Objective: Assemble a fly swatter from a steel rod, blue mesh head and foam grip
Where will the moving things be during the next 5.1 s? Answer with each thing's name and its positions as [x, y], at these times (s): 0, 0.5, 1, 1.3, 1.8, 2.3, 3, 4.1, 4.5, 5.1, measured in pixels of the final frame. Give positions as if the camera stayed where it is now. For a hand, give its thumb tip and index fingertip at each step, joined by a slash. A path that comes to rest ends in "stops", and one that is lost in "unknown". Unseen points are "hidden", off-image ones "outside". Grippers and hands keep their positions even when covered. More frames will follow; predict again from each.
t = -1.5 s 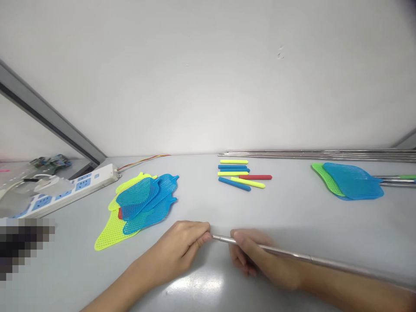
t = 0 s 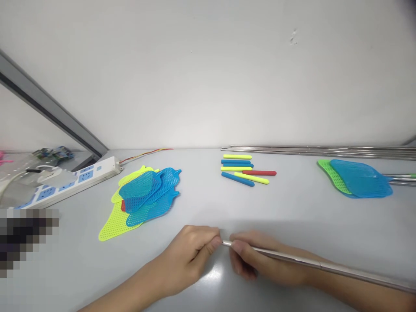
telescopic steel rod: [300, 262] [305, 253] [310, 251] [311, 250] [305, 243] [300, 222] [303, 220] [307, 218] stops
left hand: [220, 241]/[209, 261] [209, 222]/[209, 239] [225, 245]/[229, 238] [223, 242]/[233, 240] [217, 229]/[219, 235] [202, 201]/[205, 206] [208, 210]/[213, 201] [217, 221]/[217, 223] [206, 216]/[216, 218] [213, 217]/[222, 216]
right hand: [233, 244]/[246, 277] [232, 234]/[243, 266] [233, 230]/[243, 261] [233, 233]/[244, 264] [238, 226]/[253, 251] [261, 199]/[272, 230] [254, 200]/[263, 228] [251, 204]/[261, 232] [252, 205]/[263, 232] [251, 204]/[259, 232]

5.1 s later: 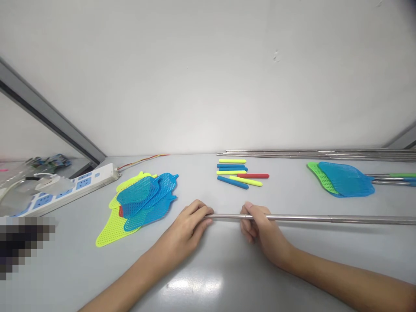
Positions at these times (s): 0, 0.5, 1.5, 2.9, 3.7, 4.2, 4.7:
telescopic steel rod: [296, 218] [296, 222] [294, 232] [288, 238] [294, 225] [275, 196] [235, 229]
left hand: [209, 218]/[218, 218] [210, 225]/[210, 231] [214, 238]/[208, 253] [217, 245]/[210, 264] [217, 232]/[209, 250] [204, 210]/[197, 225] [215, 226]/[201, 231]
right hand: [245, 204]/[252, 231] [241, 210]/[247, 241] [245, 220]/[251, 246] [245, 227]/[236, 245] [234, 218]/[248, 246] [230, 227]/[236, 259] [240, 230]/[240, 247]

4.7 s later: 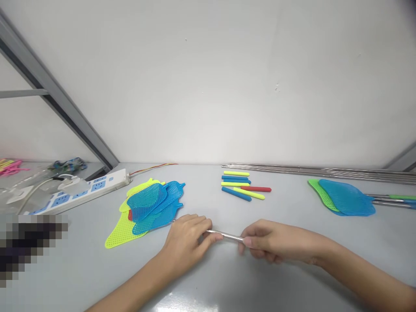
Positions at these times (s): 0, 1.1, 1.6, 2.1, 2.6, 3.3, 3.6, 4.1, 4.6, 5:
telescopic steel rod: [239, 238] [238, 260] [238, 261] [235, 259] [233, 253] stops
left hand: [220, 234]/[206, 239] [232, 259]/[214, 266] [235, 264]/[216, 272] [236, 260]/[215, 271] [231, 253]/[212, 264] [232, 252]/[213, 263] [232, 253]/[213, 263] [233, 251]/[213, 262] [232, 256]/[215, 264] [232, 257]/[214, 264]
right hand: [244, 239]/[244, 256] [243, 260]/[253, 277] [242, 261]/[253, 278] [241, 259]/[252, 277] [238, 253]/[251, 274] [237, 252]/[251, 273] [238, 253]/[252, 274] [237, 251]/[252, 274] [238, 255]/[253, 273] [239, 257]/[254, 276]

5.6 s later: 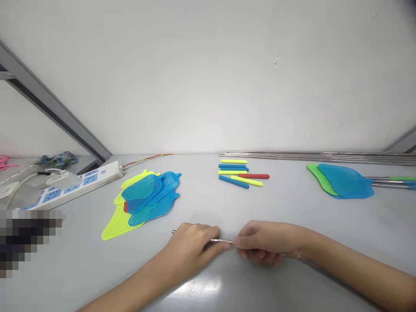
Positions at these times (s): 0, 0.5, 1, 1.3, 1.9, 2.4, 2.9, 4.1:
telescopic steel rod: [231, 243] [231, 243] [231, 243] [230, 242] [230, 242] [231, 240] [233, 245] [230, 259]
left hand: [229, 244]/[212, 251] [229, 243]/[211, 252] [229, 243]/[211, 251] [229, 243]/[212, 251] [229, 243]/[211, 251] [226, 239]/[209, 250] [226, 242]/[211, 253] [230, 261]/[219, 269]
right hand: [235, 242]/[250, 259] [235, 241]/[250, 260] [234, 241]/[249, 259] [234, 240]/[249, 259] [234, 240]/[249, 259] [236, 239]/[251, 262] [237, 243]/[253, 262] [233, 258]/[253, 277]

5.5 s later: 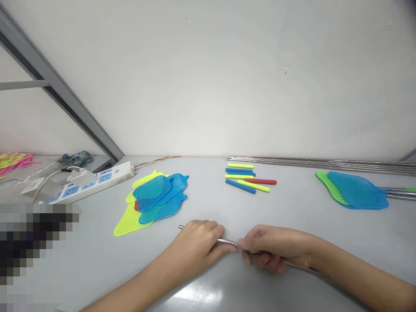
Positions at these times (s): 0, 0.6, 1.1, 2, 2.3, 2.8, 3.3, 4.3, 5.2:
telescopic steel rod: [236, 244] [235, 240] [238, 251] [235, 265] [234, 267] [234, 252] [247, 234] [249, 234] [248, 244]
left hand: [235, 247]/[216, 247] [233, 239]/[211, 241] [239, 254]/[214, 260] [238, 269]/[218, 279] [237, 271]/[221, 279] [240, 256]/[220, 264] [230, 234]/[218, 242] [227, 231]/[214, 239] [229, 242]/[215, 252]
right hand: [239, 239]/[253, 265] [240, 237]/[252, 261] [241, 246]/[256, 269] [240, 263]/[256, 286] [239, 264]/[255, 288] [238, 246]/[258, 272] [253, 233]/[263, 253] [253, 233]/[262, 251] [251, 242]/[261, 262]

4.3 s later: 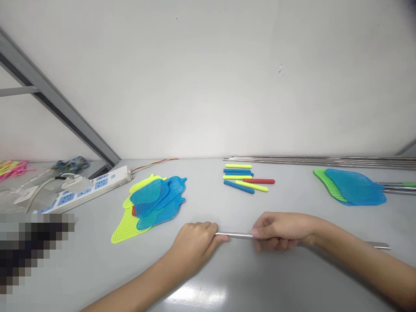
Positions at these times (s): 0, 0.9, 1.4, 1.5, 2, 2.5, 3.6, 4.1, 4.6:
telescopic steel rod: [248, 236] [247, 246] [245, 251] [245, 251] [244, 254] [239, 246] [242, 234] stops
left hand: [226, 234]/[213, 242] [229, 244]/[215, 256] [232, 248]/[217, 260] [231, 250]/[217, 261] [234, 255]/[219, 266] [231, 243]/[215, 255] [218, 231]/[206, 238] [217, 227]/[208, 238] [219, 227]/[207, 239]
right hand: [252, 235]/[261, 253] [250, 244]/[261, 265] [249, 248]/[260, 270] [249, 250]/[259, 271] [246, 250]/[256, 275] [241, 240]/[249, 266] [250, 239]/[253, 251] stops

